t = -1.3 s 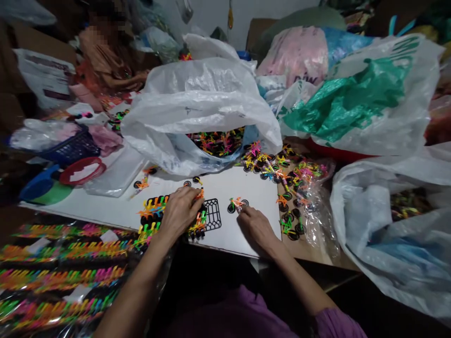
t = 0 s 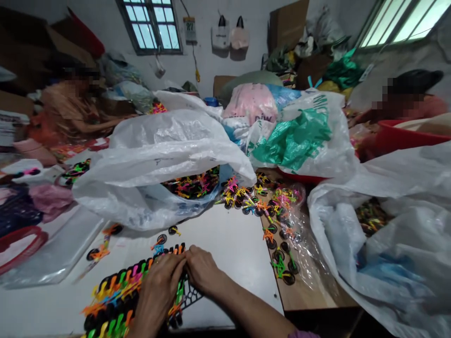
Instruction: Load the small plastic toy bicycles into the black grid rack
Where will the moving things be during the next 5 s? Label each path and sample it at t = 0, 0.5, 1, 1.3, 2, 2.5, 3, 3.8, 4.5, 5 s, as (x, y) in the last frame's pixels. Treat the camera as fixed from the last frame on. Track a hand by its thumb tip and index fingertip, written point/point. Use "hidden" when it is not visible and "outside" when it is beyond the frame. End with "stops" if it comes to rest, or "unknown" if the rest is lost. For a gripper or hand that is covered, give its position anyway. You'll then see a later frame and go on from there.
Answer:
black grid rack: (147, 300) (146, 296) (141, 294) (142, 297) (136, 299) (136, 308) (142, 304) (141, 305) (144, 294) (137, 304)
yellow toy bicycle: hidden hidden (224, 238) (209, 240) (180, 272) hidden hidden hidden hidden hidden
pink toy bicycle: hidden hidden (214, 216) (214, 216) (214, 216) (215, 214) (213, 234) (185, 245) (185, 247) (181, 248)
pink and orange toy bicycle: hidden hidden hidden hidden (226, 193) (226, 193) (226, 193) (226, 193) (225, 192) (196, 265)
left hand: (184, 261)/(186, 256) (184, 263)/(186, 261) (178, 249)/(178, 250) (176, 251)/(177, 245) (185, 289)/(187, 279) (177, 265)/(176, 255) (184, 258)/(184, 253) (190, 260)/(190, 253) (186, 259)/(188, 257) (182, 285)/(186, 274)
right hand: (186, 264)/(182, 261) (223, 199)/(221, 199) (230, 245)/(231, 242) (212, 249)/(213, 248) (188, 284)/(185, 285) (206, 230)/(203, 229) (218, 244)/(221, 239) (191, 260)/(185, 258) (226, 199)/(227, 200) (200, 278)/(195, 279)

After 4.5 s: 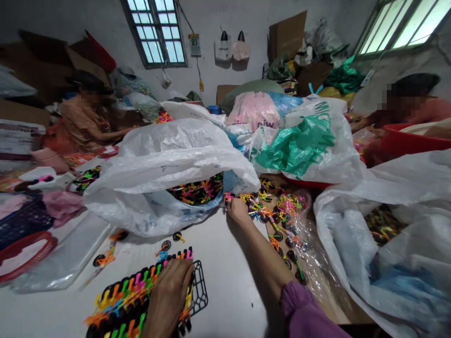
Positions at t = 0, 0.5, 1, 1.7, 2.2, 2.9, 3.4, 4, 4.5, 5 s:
black grid rack: (149, 302) (142, 312) (145, 304) (143, 305) (145, 311) (140, 319) (146, 315) (144, 320) (146, 302) (141, 314)
pink and orange toy bicycle: (229, 198) (201, 274) (198, 288) (192, 288) (193, 288) hidden hidden hidden hidden hidden
yellow toy bicycle: hidden hidden hidden (241, 201) (228, 235) (188, 259) (201, 251) (195, 258) (193, 253) (184, 249)
yellow toy bicycle with black wheels: hidden hidden hidden hidden hidden hidden hidden (245, 207) (247, 203) (206, 253)
left hand: (191, 267)/(193, 264) (187, 294)/(192, 283) (203, 308)/(197, 287) (182, 322)/(197, 303) (190, 310)/(197, 295) (192, 266)/(178, 265) (178, 273)/(179, 261) (199, 268)/(197, 259) (197, 269)/(197, 265) (200, 250)/(191, 234)
right hand: (231, 205)/(231, 206) (204, 288)/(199, 288) (203, 296)/(200, 301) (235, 214)/(234, 215) (236, 250)/(237, 247) (203, 272)/(205, 269) (209, 268)/(209, 266) (200, 269)/(196, 268) (253, 203)/(252, 203) (213, 256)/(213, 251)

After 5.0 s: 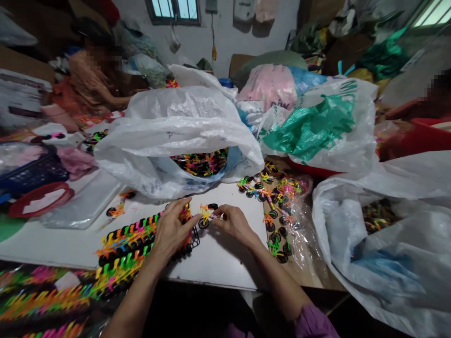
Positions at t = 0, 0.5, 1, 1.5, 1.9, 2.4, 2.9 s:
black grid rack: (148, 250) (148, 250) (149, 248) (148, 247) (162, 254) (156, 263) (161, 261)
yellow toy bicycle: (187, 209) (187, 209) (187, 209) (187, 209) (201, 225) hidden hidden
yellow toy bicycle with black wheels: (207, 214) (209, 240) (206, 230) (190, 233) (203, 256) hidden hidden
left hand: (201, 213)/(195, 199) (213, 225)/(207, 235) (193, 246)/(196, 237) (195, 242)/(199, 236) (192, 294)/(199, 281) (145, 279)/(151, 268) (137, 307)/(144, 298)
right hand: (213, 220)/(213, 217) (205, 245)/(208, 242) (201, 237)/(200, 235) (200, 241)/(196, 242) (216, 255)/(215, 255) (176, 240)/(178, 238) (183, 240)/(188, 238)

